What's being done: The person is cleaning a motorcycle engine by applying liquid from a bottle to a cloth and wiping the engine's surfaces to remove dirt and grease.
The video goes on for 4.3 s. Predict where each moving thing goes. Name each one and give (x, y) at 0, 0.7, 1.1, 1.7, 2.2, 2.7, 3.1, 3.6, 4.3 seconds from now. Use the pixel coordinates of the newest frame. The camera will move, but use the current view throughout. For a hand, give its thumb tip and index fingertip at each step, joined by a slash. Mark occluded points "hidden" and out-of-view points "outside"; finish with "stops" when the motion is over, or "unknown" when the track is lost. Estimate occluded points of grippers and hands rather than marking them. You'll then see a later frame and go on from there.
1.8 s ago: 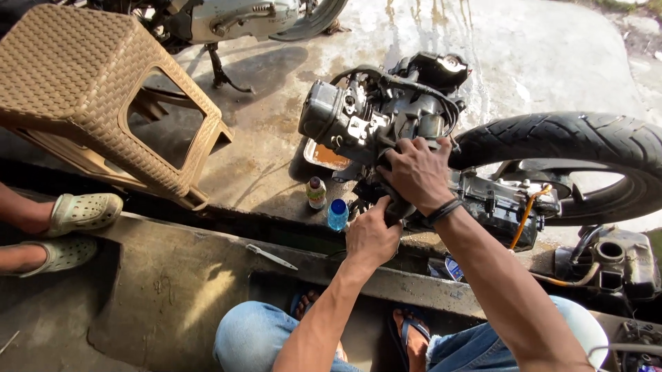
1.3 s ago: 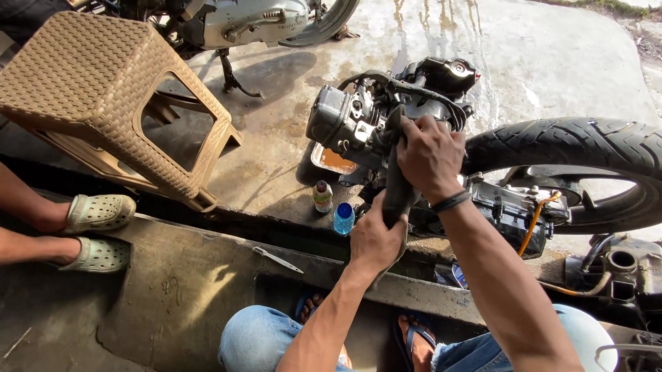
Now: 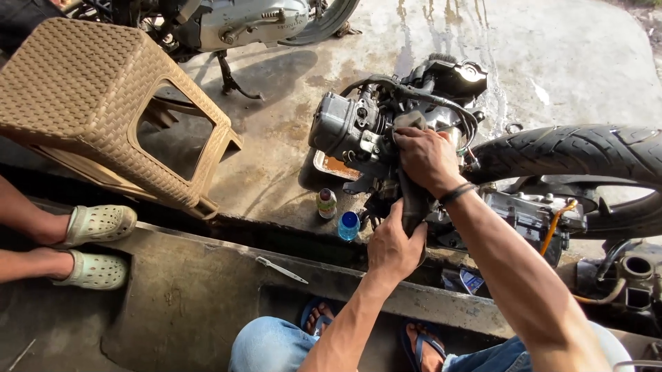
dark grey cloth: (412, 184) (419, 205) (422, 206) (424, 220) (464, 188) (455, 182) (467, 182) (480, 179) (478, 171)
left hand: (423, 226)/(410, 203) (433, 231)/(420, 210) (434, 228)/(425, 213) (435, 241)/(425, 224) (454, 228)/(457, 208) (458, 229)/(463, 198) (463, 225)/(468, 192) (476, 223)/(489, 197) (489, 212)/(491, 205)
right hand: (399, 142)/(399, 142) (412, 164)/(400, 153) (415, 157)/(399, 148) (410, 172)/(393, 160) (450, 129)/(460, 125) (452, 152)/(443, 145) (456, 146)/(443, 138) (455, 132)/(447, 125) (433, 136)/(433, 137)

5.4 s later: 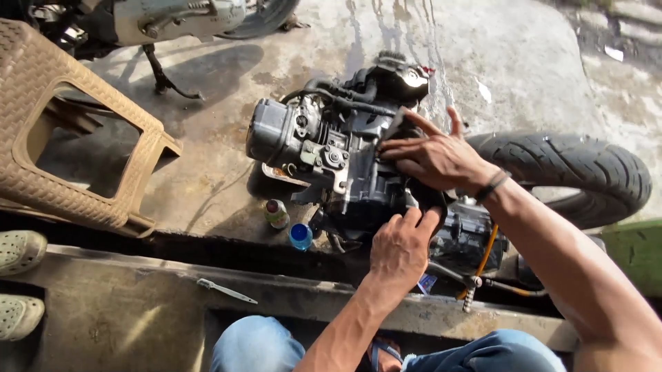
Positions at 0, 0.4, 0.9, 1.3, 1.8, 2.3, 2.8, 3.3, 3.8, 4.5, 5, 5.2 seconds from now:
dark grey cloth: (426, 191) (440, 180) (428, 204) (425, 214) (423, 210) (420, 211) (425, 213) (424, 221) (425, 216) (471, 209) (401, 291) (456, 277)
left hand: (422, 232)/(432, 221) (433, 232)/(440, 214) (428, 242)/(436, 221) (430, 245)/(434, 228) (430, 247)/(436, 230) (424, 244)/(434, 231) (426, 243)/(437, 232) (430, 252)/(445, 240) (428, 250)/(441, 239) (421, 260)/(438, 250) (387, 289)/(384, 260) (423, 311)/(432, 292)
right hand: (399, 164)/(379, 156) (456, 166)/(446, 158) (425, 184)/(416, 173) (418, 189)/(407, 164) (413, 176)/(406, 159) (421, 182)/(410, 162) (401, 173)/(409, 147) (394, 178)/(403, 155) (394, 171)/(414, 152) (511, 160)/(500, 130) (425, 276)/(424, 250) (483, 232)/(485, 214)

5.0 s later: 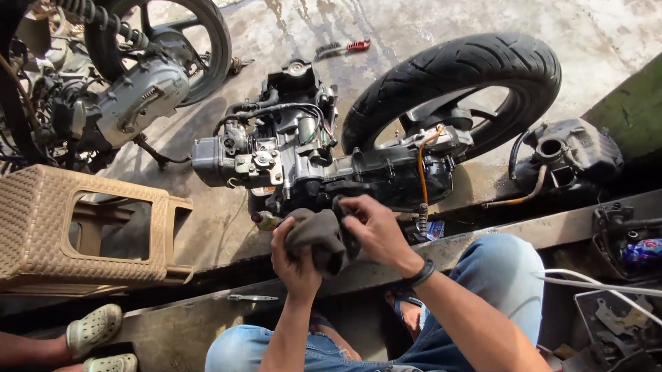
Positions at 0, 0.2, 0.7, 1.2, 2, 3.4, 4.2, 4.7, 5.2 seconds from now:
dark grey cloth: (323, 238) (366, 209) (361, 193) (363, 198) (357, 190) (361, 195) (366, 194) (372, 196) (405, 169)
left hand: (303, 240)/(291, 219) (349, 247)/(345, 229) (370, 237)/(368, 221) (370, 223)/(369, 211) (371, 222)/(372, 211) (366, 216)/(368, 204) (364, 212)/(366, 197) (365, 212)/(367, 196) (378, 247)/(383, 227)
right hand: (345, 220)/(338, 200) (375, 165)/(375, 150) (309, 181)/(333, 164) (305, 176)/(332, 158) (301, 192)/(330, 163) (338, 172)/(339, 165) (345, 157)/(346, 155) (347, 169)/(346, 168) (460, 113)/(456, 107)

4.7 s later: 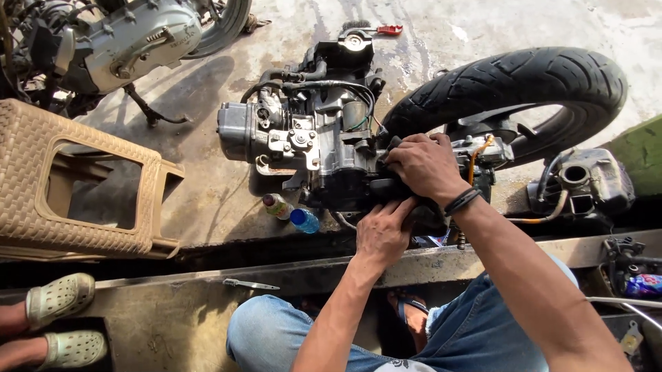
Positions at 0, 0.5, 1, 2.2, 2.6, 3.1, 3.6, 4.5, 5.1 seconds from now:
dark grey cloth: (419, 199) (475, 180) (480, 236) (535, 249) (538, 235) (485, 219) (492, 225) (487, 224) (482, 223)
left hand: (413, 217)/(417, 200) (433, 260)/(451, 241) (415, 292)/(402, 253) (464, 297)/(467, 256) (408, 252)/(418, 238) (431, 258)/(447, 237) (432, 258)/(447, 236) (436, 258)/(452, 241) (444, 254)/(454, 237)
right hand: (392, 165)/(389, 164) (545, 129)/(540, 122) (590, 143)/(589, 142) (604, 233)/(600, 223) (626, 224)/(618, 216) (501, 166)/(500, 143) (516, 170)/(500, 143) (490, 147)/(494, 144) (492, 153)/(497, 154)

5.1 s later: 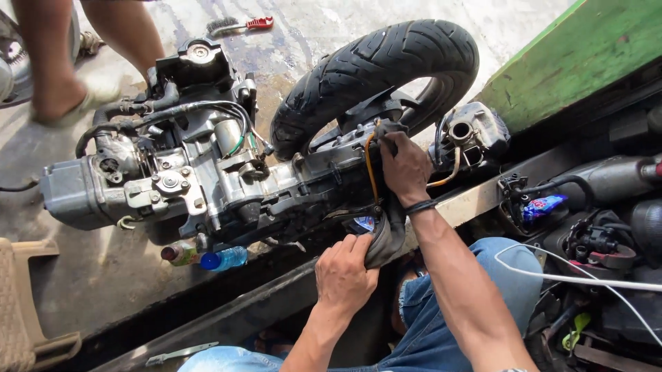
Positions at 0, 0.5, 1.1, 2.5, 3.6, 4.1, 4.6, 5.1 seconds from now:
dark grey cloth: (392, 215) (396, 214) (392, 213) (402, 225) (411, 212) (399, 218) (411, 201) (415, 203)
left hand: (365, 262)/(369, 241) (372, 260)/(376, 236) (376, 256)/(379, 239) (388, 272)/(390, 253) (381, 279)/(382, 261) (380, 278)/(383, 261) (385, 280)/(390, 258) (340, 264)/(339, 270)
right hand: (383, 141)/(389, 140) (396, 131)/(400, 134) (379, 137)/(383, 138) (384, 146)/(394, 140) (402, 141)/(402, 134) (381, 143)/(385, 130) (414, 150)/(413, 131) (451, 127)/(455, 160)

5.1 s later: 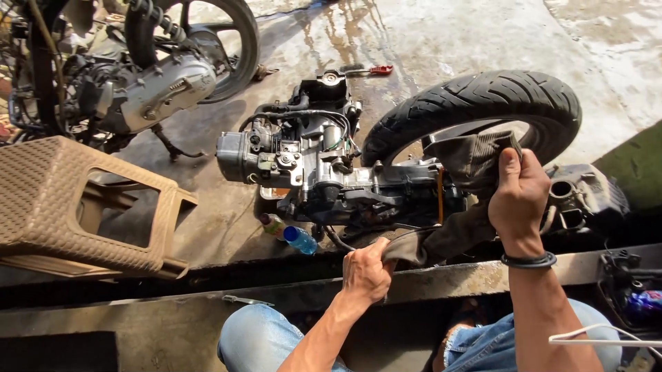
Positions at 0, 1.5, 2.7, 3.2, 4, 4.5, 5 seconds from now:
dark grey cloth: (465, 212) (339, 193) (354, 207) (349, 173) (349, 145) (355, 141) (353, 139)
left hand: (386, 250)/(385, 258) (365, 236)/(351, 228) (360, 237)/(349, 231) (358, 236)/(354, 227) (356, 200)/(344, 183) stops
right hand: (510, 149)/(511, 180) (289, 147)/(283, 128) (313, 144)/(315, 135) (348, 119)/(328, 99) (320, 73)/(327, 70) (329, 80)/(333, 70) (323, 85)/(321, 72)

